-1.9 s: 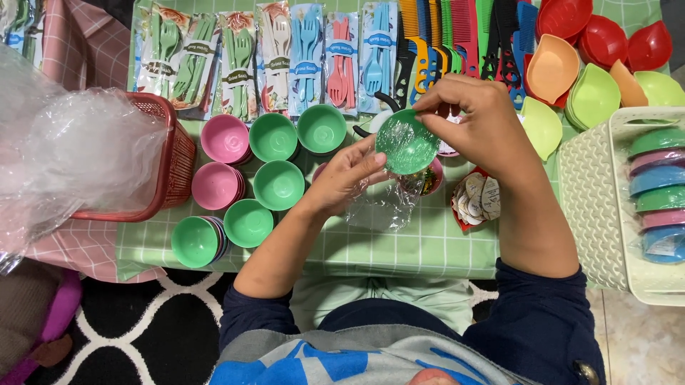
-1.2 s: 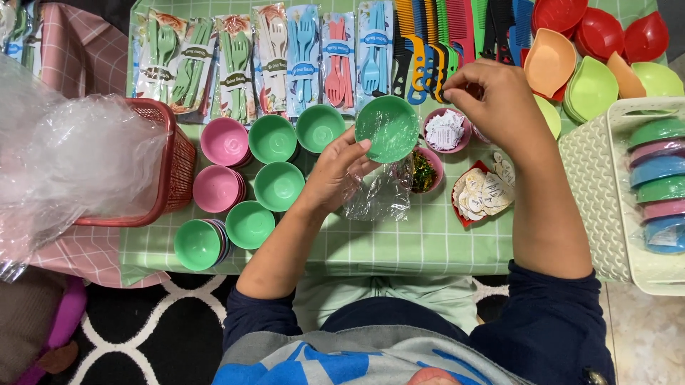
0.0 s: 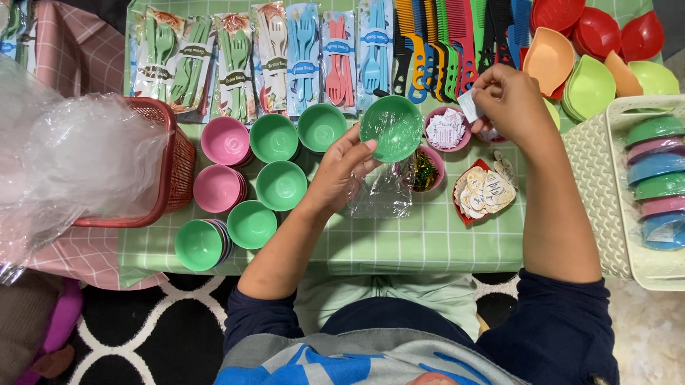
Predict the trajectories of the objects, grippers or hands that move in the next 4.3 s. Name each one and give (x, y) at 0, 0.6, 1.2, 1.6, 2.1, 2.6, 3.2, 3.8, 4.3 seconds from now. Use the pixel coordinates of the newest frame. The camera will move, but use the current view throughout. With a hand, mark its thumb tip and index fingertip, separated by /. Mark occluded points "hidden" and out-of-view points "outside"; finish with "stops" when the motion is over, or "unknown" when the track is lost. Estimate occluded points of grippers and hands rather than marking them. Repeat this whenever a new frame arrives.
small green plastic bowl: (392, 128) (395, 132) (394, 128) (395, 146) (397, 156) (388, 177) (382, 203) (404, 164) (412, 174)
clear plastic bag: (384, 179) (385, 175) (390, 178) (392, 186) (403, 191) (386, 201) (379, 203) (410, 149) (416, 154)
small white paper label: (469, 105) (393, 125) (396, 131) (397, 147) (398, 158) (388, 178) (375, 200) (402, 166) (410, 173)
left hand: (375, 145)/(376, 115) (379, 148)/(379, 117) (370, 139)/(386, 122) (375, 143)/(389, 126) (364, 133)/(375, 125) (362, 135)/(367, 138) (371, 144)/(374, 146) (398, 164)/(409, 131) (402, 181)/(413, 138)
right hand: (477, 98)/(472, 94) (415, 111)/(401, 114) (415, 114)/(410, 112) (409, 122)/(408, 119) (406, 125)/(405, 123) (401, 140)/(398, 139) (389, 169)/(382, 169) (435, 119)/(433, 119) (429, 114)/(417, 107)

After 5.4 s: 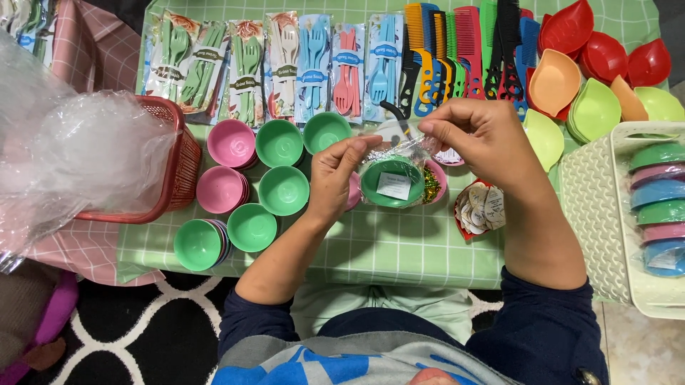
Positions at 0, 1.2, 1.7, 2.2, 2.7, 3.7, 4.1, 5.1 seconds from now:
small green plastic bowl: (392, 183) (395, 205) (392, 199) (393, 193) (398, 201) (395, 172) (392, 192) (397, 193)
clear plastic bag: (394, 165) (405, 185) (400, 187) (395, 183) (398, 192) (396, 170) (390, 182) (394, 183)
small white paper label: (394, 186) (389, 206) (387, 200) (389, 198) (398, 208) (390, 199) (387, 196) (393, 196)
left hand: (362, 140)/(377, 136) (393, 170)/(395, 161) (396, 168)/(399, 155) (392, 164)/(395, 165) (396, 176)/(398, 179) (383, 166)/(383, 165) (379, 160)/(377, 159) (381, 163)/(381, 159)
right hand: (426, 125)/(420, 131) (422, 150)/(407, 153) (416, 147)/(404, 163) (412, 170)/(400, 147) (406, 170)/(393, 159) (404, 175)/(393, 136) (392, 166)/(388, 165) (396, 162)/(387, 156)

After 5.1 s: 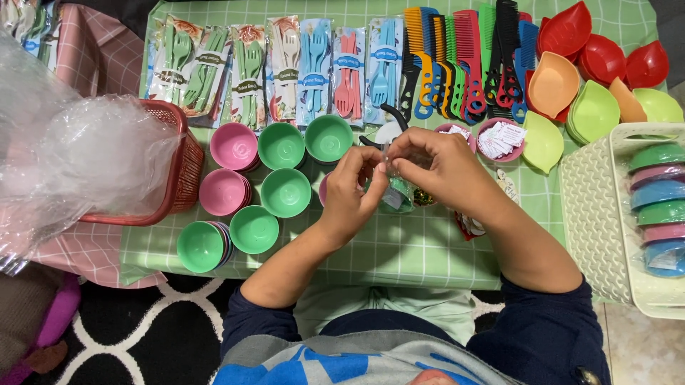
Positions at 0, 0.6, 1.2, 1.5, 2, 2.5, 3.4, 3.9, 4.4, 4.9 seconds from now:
small green plastic bowl: (397, 195) (404, 192) (404, 200) (402, 191) (395, 194) (395, 187) (397, 190) (397, 186) (386, 184) (384, 187)
left hand: (381, 165)/(381, 161) (393, 170)/(385, 164) (394, 174)/(388, 173) (387, 169)/(385, 171) (383, 168)/(382, 169) (382, 164)/(385, 162) (390, 169)/(385, 161) (382, 165)/(380, 166) (375, 159)/(374, 164) (375, 159)/(378, 163)
right hand: (396, 164)/(387, 158) (403, 158)/(390, 157) (399, 167)/(388, 164) (405, 176)/(399, 147) (397, 177)/(394, 173) (396, 170)/(389, 164) (400, 158)/(386, 160) (396, 171)/(390, 139) (386, 168)/(380, 168) (389, 169)/(380, 167)

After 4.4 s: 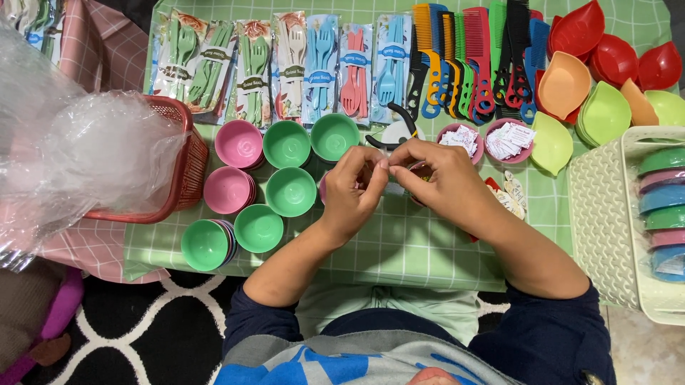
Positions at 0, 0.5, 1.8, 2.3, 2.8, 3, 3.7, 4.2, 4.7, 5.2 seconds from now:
small green plastic bowl: (394, 185) (392, 188) (398, 189) (388, 193) (376, 192) (376, 191) (402, 206) (405, 233) (405, 244) (399, 228)
clear plastic bag: (391, 180) (390, 182) (393, 182) (385, 182) (386, 169) (385, 169) (407, 205) (409, 230) (407, 236) (402, 226)
small white paper label: (394, 188) (390, 192) hidden hidden hidden hidden hidden hidden (405, 245) (396, 234)
left hand: (383, 160)/(383, 164) (384, 159)/(386, 163) (388, 164)/(386, 166) (381, 164)/(384, 169) (397, 177)/(393, 164) (394, 172)/(392, 164) (413, 206)/(417, 191) (417, 237)/(417, 233) (413, 219)/(432, 228) (417, 219)/(426, 220)
right hand: (394, 169)/(389, 169) (398, 170)/(389, 168) (401, 167)/(392, 145) (390, 181)/(386, 179) (396, 167)/(392, 165) (395, 169)/(395, 147) (414, 196)/(416, 198) (416, 226)/(424, 233) (421, 217)/(418, 226) (420, 205)/(420, 209)

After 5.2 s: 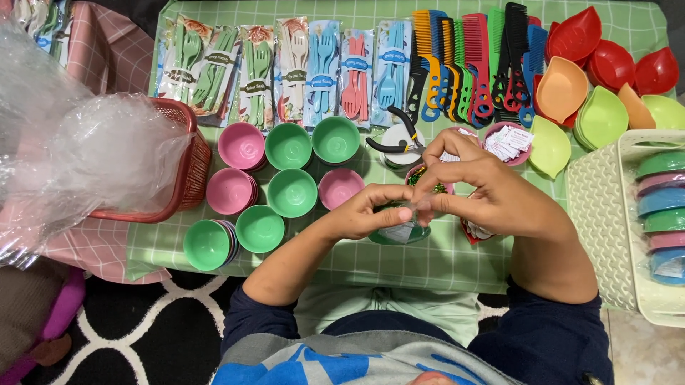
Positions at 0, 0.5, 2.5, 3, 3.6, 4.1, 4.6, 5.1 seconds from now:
small green plastic bowl: (399, 226) (401, 221) (383, 189) (390, 197) (393, 214) (393, 190) (388, 180) (414, 202)
clear plastic bag: (402, 224) (403, 215) (380, 180) (389, 190) (399, 199) (397, 182) (391, 172) (411, 192)
small white paper label: (397, 232) (398, 222) (385, 199) (387, 206) (387, 219) (387, 201) (388, 183) (417, 198)
metallic twist tie: hidden hidden hidden (427, 166) (419, 183) (411, 174) (418, 162) (403, 174)
left hand: (417, 217)/(427, 218) (408, 192)/(422, 211) (371, 143)/(382, 151) (390, 152)/(398, 160) (411, 178)/(418, 187) (400, 174)/(409, 174) (385, 158)/(396, 158) (404, 171)/(409, 176)
right hand: (420, 203)/(420, 207) (423, 185)/(417, 188) (426, 178)/(432, 182) (436, 169)/(434, 171) (426, 185)/(423, 186) (423, 166)/(424, 169) (443, 164)/(447, 170) (410, 177)/(416, 179)

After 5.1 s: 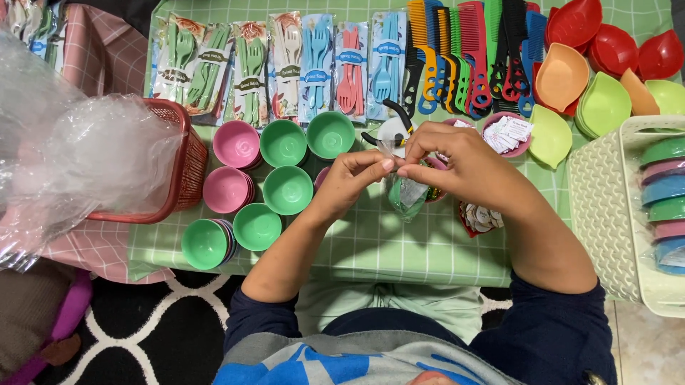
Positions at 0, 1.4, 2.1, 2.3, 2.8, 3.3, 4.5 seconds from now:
small green plastic bowl: (408, 197) (409, 199) (400, 188) (392, 193) (389, 197) (389, 188) (388, 198)
clear plastic bag: (405, 187) (403, 187) (397, 176) (391, 182) (389, 187) (391, 177) (391, 185)
small white paper label: (411, 192) (409, 204) (399, 191) (391, 195) (388, 201) (387, 194) (385, 205)
left hand: (397, 165)/(402, 171) (393, 171)/(372, 156) (390, 167)/(392, 154) (396, 174)/(393, 158) (397, 172)/(392, 163) (397, 166)/(392, 160) (402, 176)/(398, 172)
right hand: (403, 171)/(409, 173) (403, 169)/(395, 174) (398, 161)/(396, 163) (394, 165)/(393, 165) (391, 156)/(384, 149) (405, 147)/(400, 141) (405, 146)/(400, 145)

